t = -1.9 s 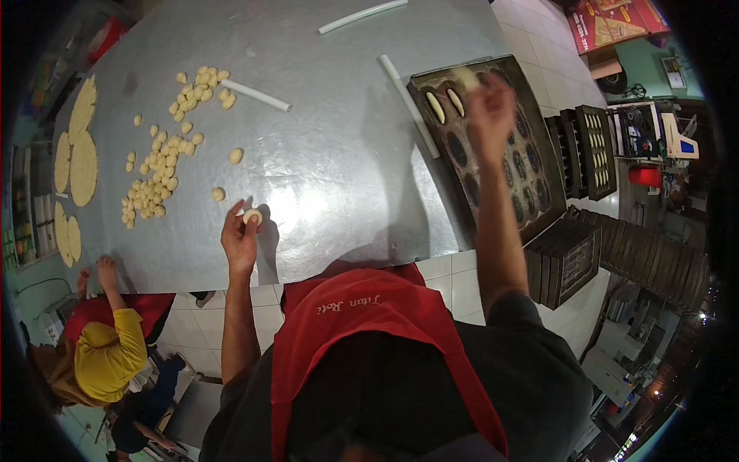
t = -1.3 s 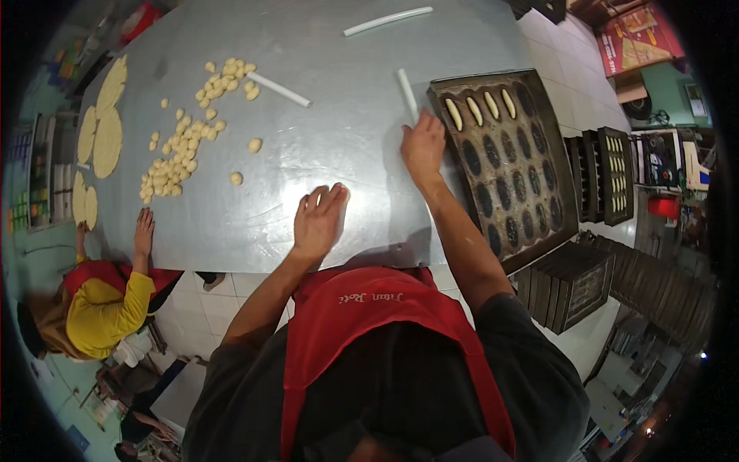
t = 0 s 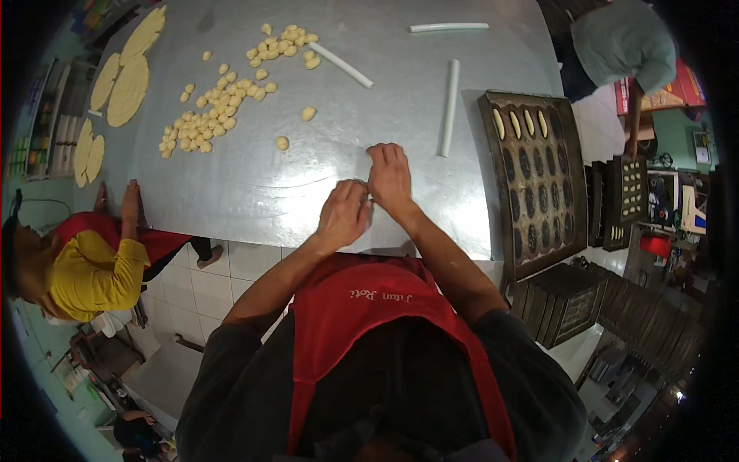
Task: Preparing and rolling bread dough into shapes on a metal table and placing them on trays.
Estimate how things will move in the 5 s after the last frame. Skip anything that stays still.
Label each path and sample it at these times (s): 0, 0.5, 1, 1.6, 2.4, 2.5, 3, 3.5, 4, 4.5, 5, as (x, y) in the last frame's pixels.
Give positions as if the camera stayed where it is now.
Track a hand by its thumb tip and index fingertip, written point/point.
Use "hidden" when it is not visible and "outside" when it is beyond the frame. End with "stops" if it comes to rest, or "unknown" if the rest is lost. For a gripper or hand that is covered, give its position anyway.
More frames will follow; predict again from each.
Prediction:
white rolling pin: (450, 107) (450, 107) (450, 107) (450, 107) (395, 197) (405, 163) (466, 111) (466, 111) (466, 111) (480, 111) (415, 167)
dough piece: (388, 185) (440, 145) (491, 107) (554, 125) stops
dough piece: (282, 142) (305, 158) (328, 174) (381, 183) (384, 178) (388, 181) (370, 195) (433, 168) (497, 143) (510, 164) (510, 164)
dough piece: hidden hidden hidden hidden (248, 117) (248, 117) (248, 117) (282, 137) (322, 161) (397, 174) (393, 174)
left hand: (366, 204)/(367, 193) (306, 122)/(292, 111) (328, 177)/(320, 166) (374, 184)/(375, 164) (375, 208)/(380, 178) (385, 197)/(388, 168) (369, 203)/(368, 192) (269, 95)/(256, 107) (317, 161)/(316, 156) (382, 177)/(390, 163) (377, 148)/(367, 111)
right hand: (365, 168)/(368, 150) (353, 174)/(367, 146) (497, 115)/(499, 112) (441, 114)/(452, 100) (395, 210)/(397, 192) (410, 183)/(410, 166) (367, 166)/(371, 149) (358, 165)/(370, 142) (499, 157)/(512, 148) (457, 119)/(467, 110) (399, 164)/(402, 146)

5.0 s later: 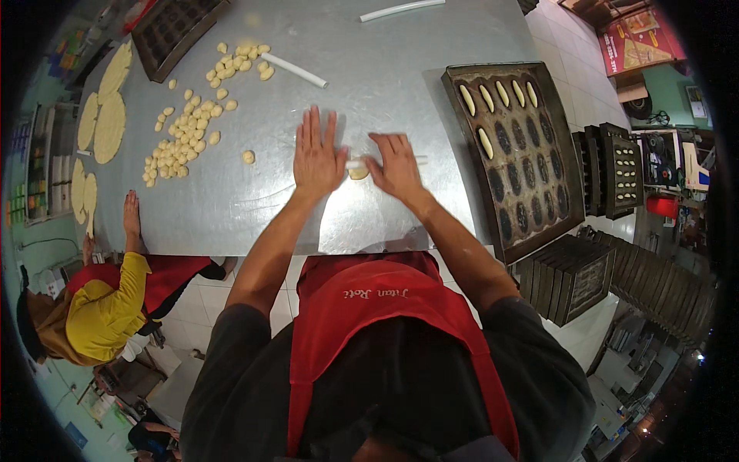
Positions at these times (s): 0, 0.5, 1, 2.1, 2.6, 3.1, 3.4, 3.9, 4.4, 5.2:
white rolling pin: (367, 163) (376, 125) (376, 125) (376, 125) (396, 168) (376, 191) (422, 126) stops
dough piece: (358, 171) (364, 182) hidden (505, 137) stops
dough piece: hidden hidden hidden (314, 180) (362, 173) (359, 171) (362, 188) (359, 187) (355, 187) (520, 133)
dough piece: hidden hidden hidden hidden hidden hidden hidden hidden (246, 115) (358, 173)
left hand: (344, 146)/(327, 110) (362, 190)/(358, 162) (276, 166)/(272, 150) (320, 178)/(316, 171) (358, 187)/(357, 157) (354, 210)/(359, 180) (358, 201)/(358, 173) (246, 154)/(242, 142) (252, 115)/(246, 112) (364, 177)/(359, 157)
right hand: (368, 160)/(368, 140) (374, 184)/(366, 162) (339, 200)/(346, 167) (496, 146)/(500, 133) (388, 181)/(381, 165) (377, 198)/(378, 183) (377, 191)/(365, 172) (339, 210)/(349, 173) (357, 196)/(359, 172) (425, 128)/(436, 113)

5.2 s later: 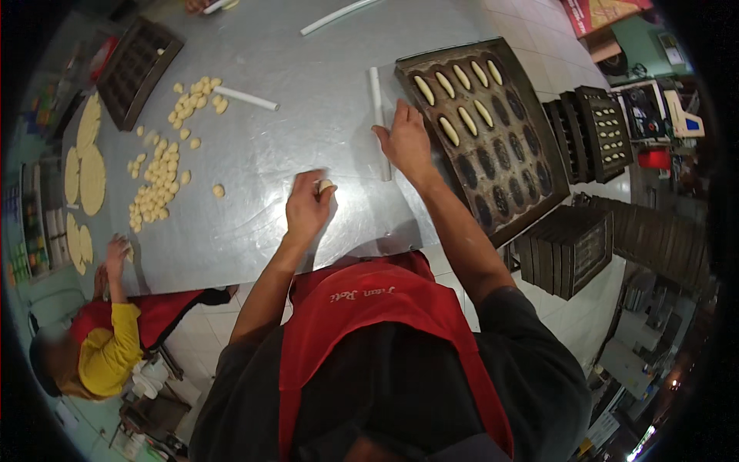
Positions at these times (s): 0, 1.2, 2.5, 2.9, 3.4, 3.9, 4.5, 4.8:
white rolling pin: (380, 122) (380, 122) (380, 122) (415, 125) (411, 174) (332, 208) (394, 118) (394, 118)
dough piece: (326, 186) (331, 200) (520, 75) (501, 107) stops
dough piece: hidden hidden (258, 203) (330, 191) (329, 196) (330, 193) (332, 204) (327, 205)
left hand: (331, 190)/(322, 171) (330, 235)/(329, 211) (264, 199)/(257, 189) (328, 192)/(322, 176) (334, 220)/(331, 191) (318, 203)/(307, 172) (331, 238)/(330, 211) (267, 203)/(264, 191)
right hand: (382, 129)/(391, 111) (347, 220)/(337, 206) (499, 90)/(509, 88) (391, 135)/(396, 114) (414, 189)/(424, 173) (346, 209)/(348, 187) (355, 219)/(342, 207) (312, 208)/(312, 180)

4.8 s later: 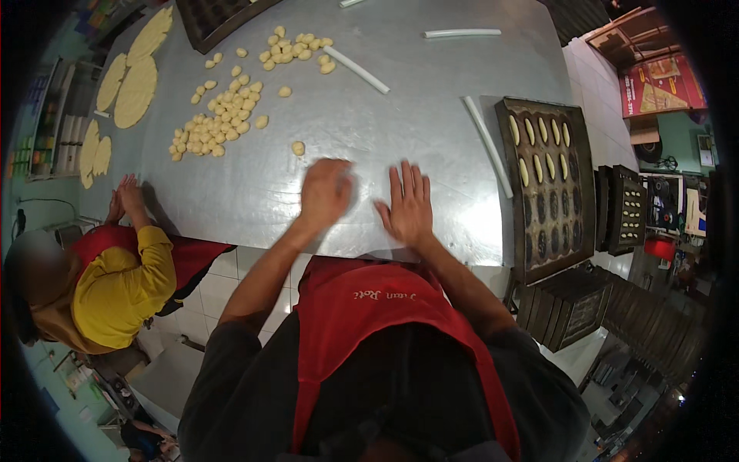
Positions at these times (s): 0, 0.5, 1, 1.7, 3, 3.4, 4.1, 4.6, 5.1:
white rolling pin: (490, 146) (490, 146) (490, 146) (467, 167) (475, 154) (475, 154) (475, 154) (457, 178) (451, 189)
dough piece: (404, 201) (398, 199) (591, 138) (576, 167) stops
dough piece: hidden hidden (328, 181) (408, 190) hidden hidden (553, 207) (527, 209) (527, 209)
dough piece: (261, 121) (261, 121) (261, 121) (261, 121) (261, 121) (262, 123) (362, 174) (421, 188) (416, 183)
left hand: (346, 179)/(347, 165) (257, 91)/(253, 80) (331, 181)/(325, 176) (401, 206)/(405, 186) (370, 200)/(369, 188) (267, 122)/(261, 113) (362, 175)/(359, 167) (410, 202)/(417, 179) (405, 170)/(408, 136)
right hand: (384, 198)/(393, 172) (389, 204)/(398, 180) (586, 150)/(591, 147) (455, 172)/(463, 158) (386, 187)/(394, 158) (373, 172)/(390, 144) (541, 211)/(551, 207) (449, 185)/(453, 172) (424, 191)/(434, 168)

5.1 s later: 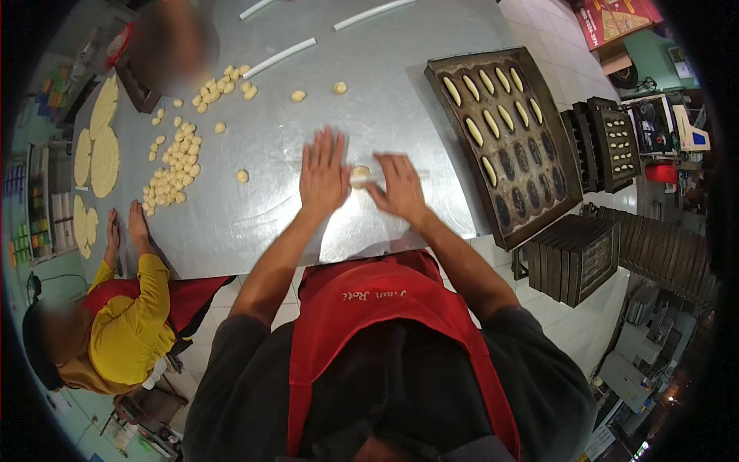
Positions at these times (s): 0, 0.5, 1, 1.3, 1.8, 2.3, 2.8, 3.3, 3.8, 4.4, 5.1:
white rolling pin: (369, 178) (389, 130) (389, 130) (389, 130) (389, 130) (456, 124) (367, 174) (406, 160) (446, 128) stops
dough piece: (359, 177) (362, 186) (387, 173) (403, 164) (430, 151) (505, 160) stops
dough piece: (242, 176) (242, 176) (242, 176) (259, 176) (302, 192) (361, 183) (357, 181) (361, 184) hidden hidden (522, 156)
dough piece: hidden hidden hidden hidden hidden hidden hidden hidden hidden (200, 145) (302, 190)
left hand: (348, 167)/(339, 133) (361, 195)/(358, 172) (287, 190)/(276, 175) (266, 176)/(257, 172) (307, 188)/(303, 184) (357, 181)/(355, 169) (341, 159)/(329, 127) (364, 210)/(363, 184) (342, 213)/(340, 196) (200, 146)/(198, 136) (305, 183)/(302, 177)
right hand: (372, 182)/(375, 157) (378, 191)/(368, 171) (339, 205)/(344, 174) (327, 167)/(340, 136) (437, 165)/(443, 158) (438, 144)/(443, 126) (364, 173)/(362, 150) (394, 178)/(393, 158) (347, 180)/(349, 165) (339, 199)/(341, 170) (520, 164)/(529, 151)

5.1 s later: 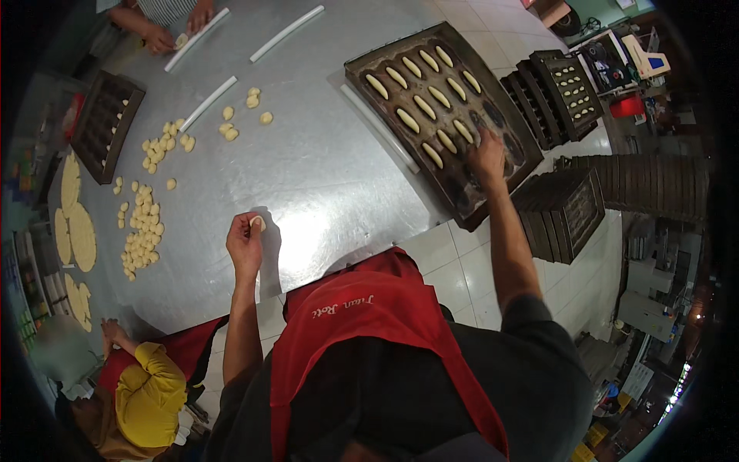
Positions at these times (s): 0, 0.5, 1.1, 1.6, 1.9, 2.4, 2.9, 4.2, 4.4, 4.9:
white rolling pin: (380, 127) (352, 182) (332, 192) (361, 120) (361, 120) (361, 120) (361, 120) (324, 163) (312, 139) (312, 139)
dough piece: (257, 223) (308, 203) (303, 208) (300, 217) (302, 217) (304, 217) (510, 108) (478, 124) stops
dough piece: hidden hidden hidden hidden hidden (213, 183) (261, 217) (318, 200) (317, 207) hidden
left hand: (259, 216)/(255, 210) (312, 223)/(304, 200) (322, 242)/(312, 214) (318, 241)/(310, 222) (228, 221)/(219, 213) (214, 183)/(207, 180) (261, 218)/(258, 211) (320, 220)/(311, 197) (322, 234)/(316, 212) (199, 243)/(192, 241)
right hand: (469, 141)/(474, 124) (348, 184)/(344, 169) (335, 201)/(333, 187) (323, 210)/(313, 204) (295, 235)/(291, 202) (321, 223)/(315, 204) (498, 119)/(509, 110) (339, 187)/(332, 172) (340, 219)/(322, 204) (306, 250)/(301, 211)

